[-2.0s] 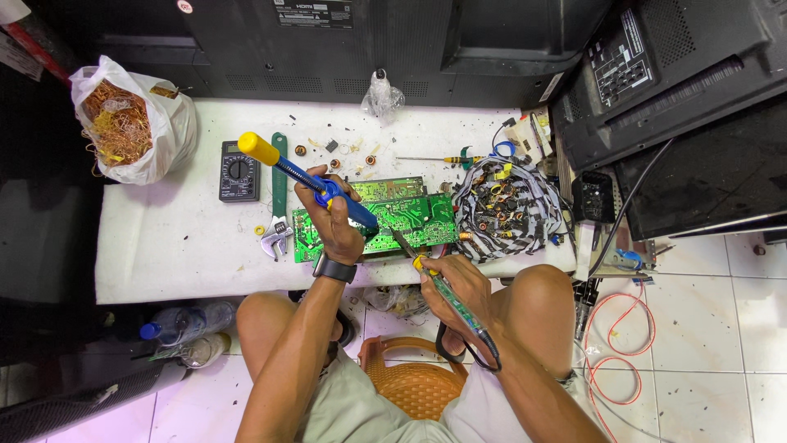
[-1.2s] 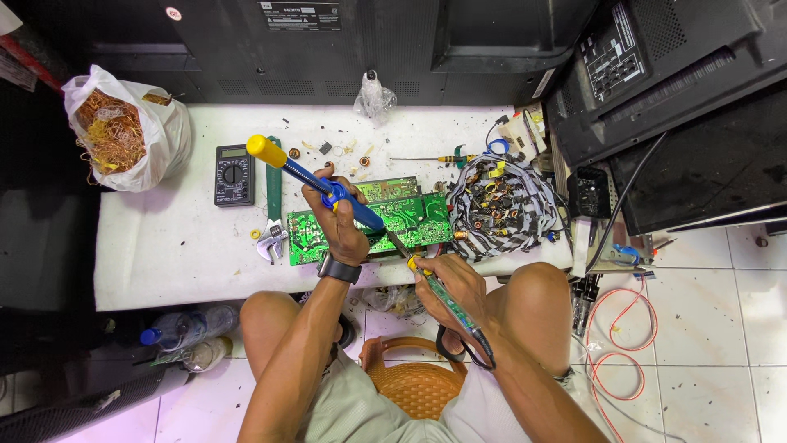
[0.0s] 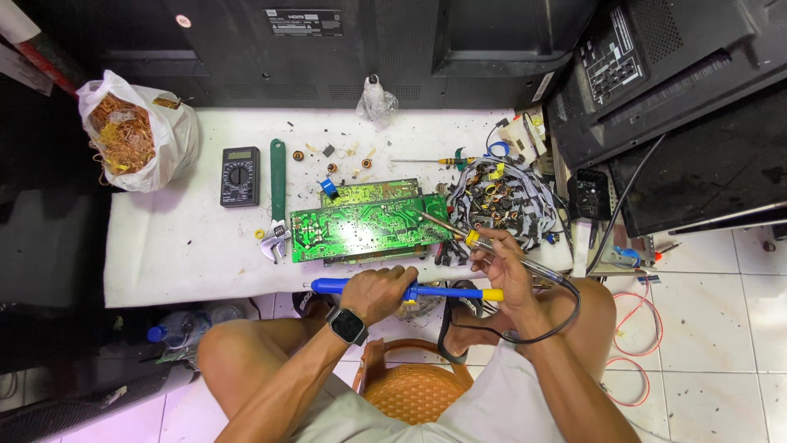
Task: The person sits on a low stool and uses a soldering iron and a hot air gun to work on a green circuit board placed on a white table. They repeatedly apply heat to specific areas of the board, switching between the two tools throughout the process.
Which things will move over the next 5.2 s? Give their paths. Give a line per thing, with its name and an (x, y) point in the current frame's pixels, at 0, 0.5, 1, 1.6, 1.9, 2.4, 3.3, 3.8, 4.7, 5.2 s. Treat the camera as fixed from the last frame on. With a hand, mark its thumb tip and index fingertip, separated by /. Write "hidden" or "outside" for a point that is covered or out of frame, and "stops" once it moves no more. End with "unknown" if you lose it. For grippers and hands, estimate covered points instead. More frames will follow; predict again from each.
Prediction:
blue and yellow desoldering pump: (403, 290) (383, 268) (377, 269) (307, 198) (310, 192) (311, 198) (316, 203) (334, 196) (329, 218) (354, 218)
soldering iron with yellow collar: (494, 249) (459, 232) (437, 235) (486, 265) (448, 282) (439, 280) (437, 280) (438, 282) (497, 267) (494, 262)
left hand: (399, 290)/(409, 280) (404, 265)/(415, 259) (409, 263)/(421, 259) (345, 188)/(331, 186) (327, 196)/(318, 177) (329, 203)/(319, 182) (336, 211)/(322, 184) (351, 204)/(340, 179) (363, 208)/(342, 200) (371, 238)/(351, 192)
right hand: (496, 245)/(480, 231) (454, 224)/(441, 213) (425, 225)/(416, 211) (467, 246)/(467, 236) (431, 271)/(428, 261) (422, 270)/(419, 261) (421, 270)/(419, 261) (422, 270)/(421, 261) (484, 255)/(481, 245) (482, 250)/(481, 239)

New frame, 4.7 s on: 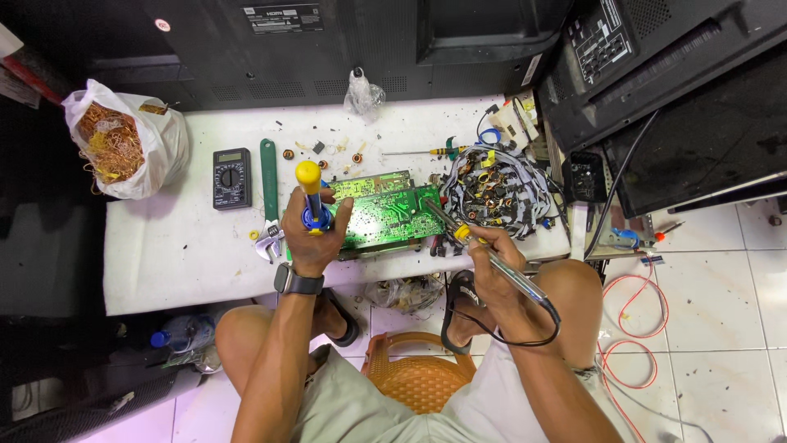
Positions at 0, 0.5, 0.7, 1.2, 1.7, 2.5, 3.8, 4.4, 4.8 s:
blue and yellow desoldering pump: (315, 214) (343, 212) (342, 217) (342, 216) (396, 289) (382, 270) (389, 272) (406, 278) (333, 221)
soldering iron with yellow collar: (488, 253) (486, 248) (487, 250) (483, 251) (493, 235) (467, 234) (481, 233) (501, 233) (497, 240)
left hand: (348, 202)/(327, 195) (361, 232)/(338, 186) (366, 236)/(339, 196) (367, 238)/(343, 199) (385, 293)/(396, 273) (390, 268)/(398, 256) (406, 284)/(408, 259) (425, 297)/(418, 259) (347, 231)/(333, 206)
right hand: (475, 242)/(472, 232) (473, 237)/(471, 226) (474, 237)/(472, 225) (471, 237)/(470, 225) (487, 227)/(478, 214) (459, 225)/(449, 211) (462, 222)/(457, 206) (496, 224)/(489, 208) (489, 233)/(484, 217)

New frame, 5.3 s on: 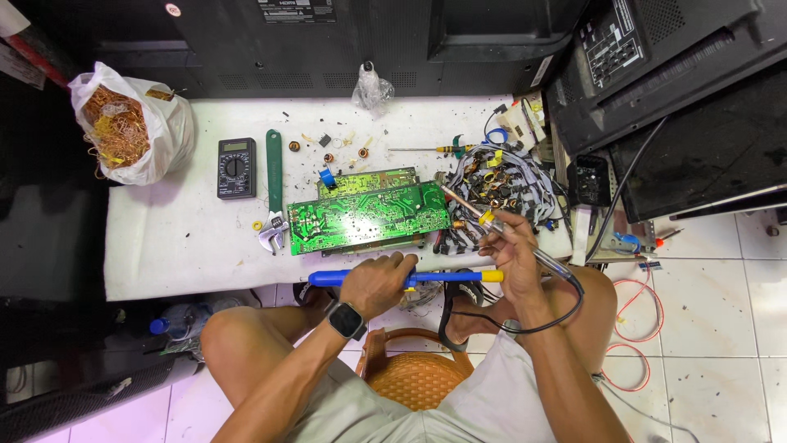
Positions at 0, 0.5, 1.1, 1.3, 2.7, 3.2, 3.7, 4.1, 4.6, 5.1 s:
blue and yellow desoldering pump: (406, 278) (390, 260) (367, 270) (363, 270) (292, 214) (294, 212) (295, 213) (290, 214) (289, 213) (308, 187)
soldering iron with yellow collar: (510, 235) (460, 228) (416, 240) (409, 238) (450, 283) stops
left hand: (404, 285)/(409, 264) (397, 264)/(412, 249) (399, 268)/(409, 259) (397, 274)/(405, 262) (317, 215)/(294, 194) (321, 216)/(296, 194) (322, 216)/(297, 193) (318, 217)/(293, 195) (316, 214)/(291, 194) (333, 194)/(315, 178)
right hand: (506, 230)/(498, 215) (451, 223)/(438, 211) (400, 229)/(391, 216) (394, 235)/(384, 219) (435, 271)/(428, 261) (433, 275)/(428, 264) stops

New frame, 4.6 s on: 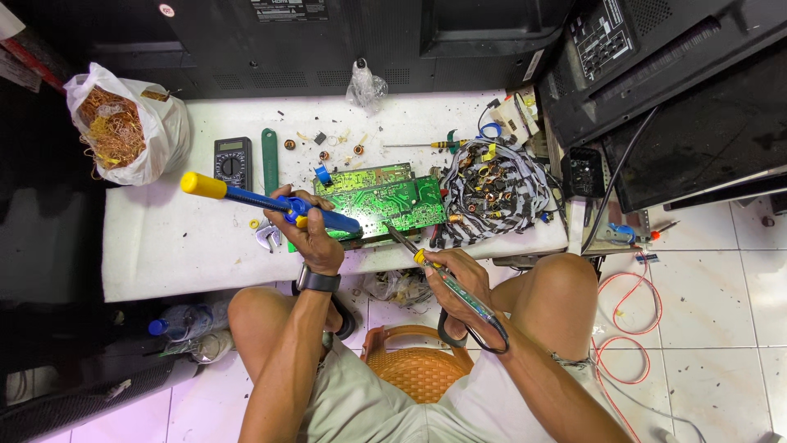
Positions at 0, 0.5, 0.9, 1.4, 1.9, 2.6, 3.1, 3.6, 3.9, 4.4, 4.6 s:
blue and yellow desoldering pump: (284, 207) (303, 182) (326, 192) (280, 184) (274, 190) (278, 191) (275, 191) (261, 179) (267, 187) (274, 186) (278, 171)
left hand: (311, 207)/(286, 188) (329, 189)/(310, 173) (343, 201)/(325, 177) (305, 175)/(297, 167) (286, 191)/(273, 170) (293, 192)/(278, 172) (290, 193)/(274, 172) (294, 182)/(248, 164) (296, 188)/(253, 173) (291, 191)/(266, 166) (295, 182)/(271, 151)
right hand: (429, 268)/(423, 255) (428, 269)/(423, 258) (428, 265)/(423, 256) (430, 267)/(425, 257) (425, 270)/(420, 259) (429, 267)/(424, 257) (431, 265)/(426, 252) (436, 256)/(433, 242) (430, 257)/(427, 243) (428, 254)/(426, 240) (424, 253)/(421, 241)

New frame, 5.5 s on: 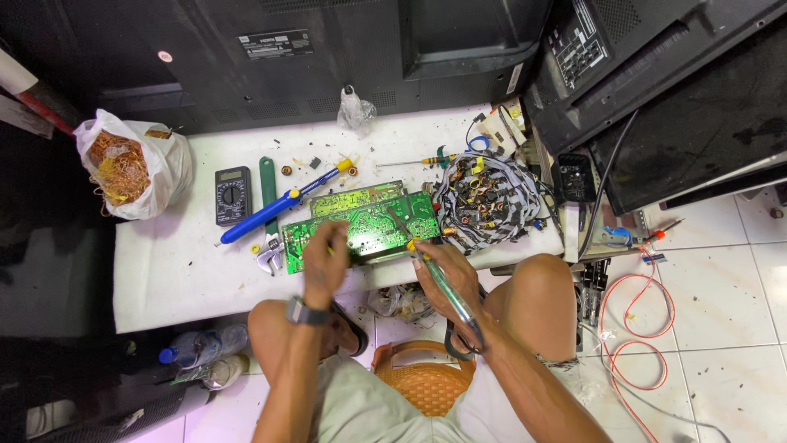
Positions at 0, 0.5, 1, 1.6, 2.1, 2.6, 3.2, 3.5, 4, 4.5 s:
soldering iron with yellow collar: (433, 271) (412, 274) (422, 267) stops
small blue solder spool: (343, 250) (359, 280) (334, 246) (338, 233) stops
left hand: (344, 236)/(350, 228) (383, 269)/(384, 270) (357, 241)/(357, 236) (352, 230)/(355, 227) stops
right hand: (419, 261)/(415, 247) (396, 267)/(390, 262) (405, 262)/(397, 251) (405, 262)/(410, 252) (400, 264)/(404, 255) (399, 263)/(402, 255) (402, 259)/(406, 252) (405, 254)/(408, 248) (401, 259)/(404, 254) (401, 261)/(404, 254)

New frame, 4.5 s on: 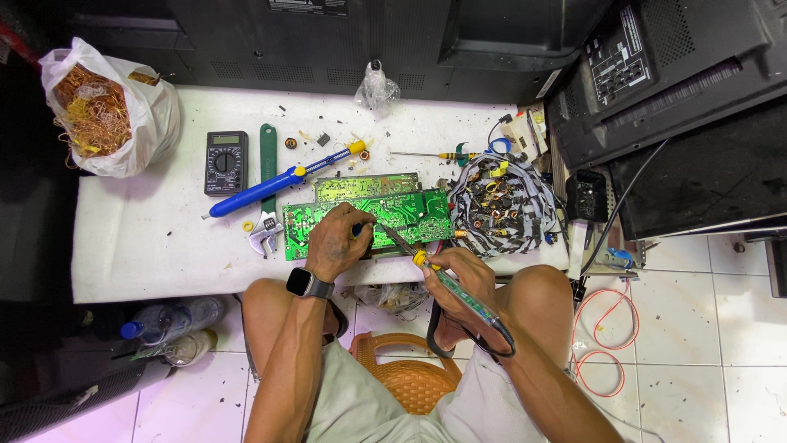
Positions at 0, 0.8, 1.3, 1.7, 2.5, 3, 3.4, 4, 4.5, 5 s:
left hand: (366, 226)/(373, 223) (354, 214)/(354, 212) (369, 227)/(370, 214) (372, 227)/(373, 214) (369, 223)/(370, 206) (367, 222)/(369, 205) (368, 222)/(369, 205) (375, 227)/(378, 208) stops

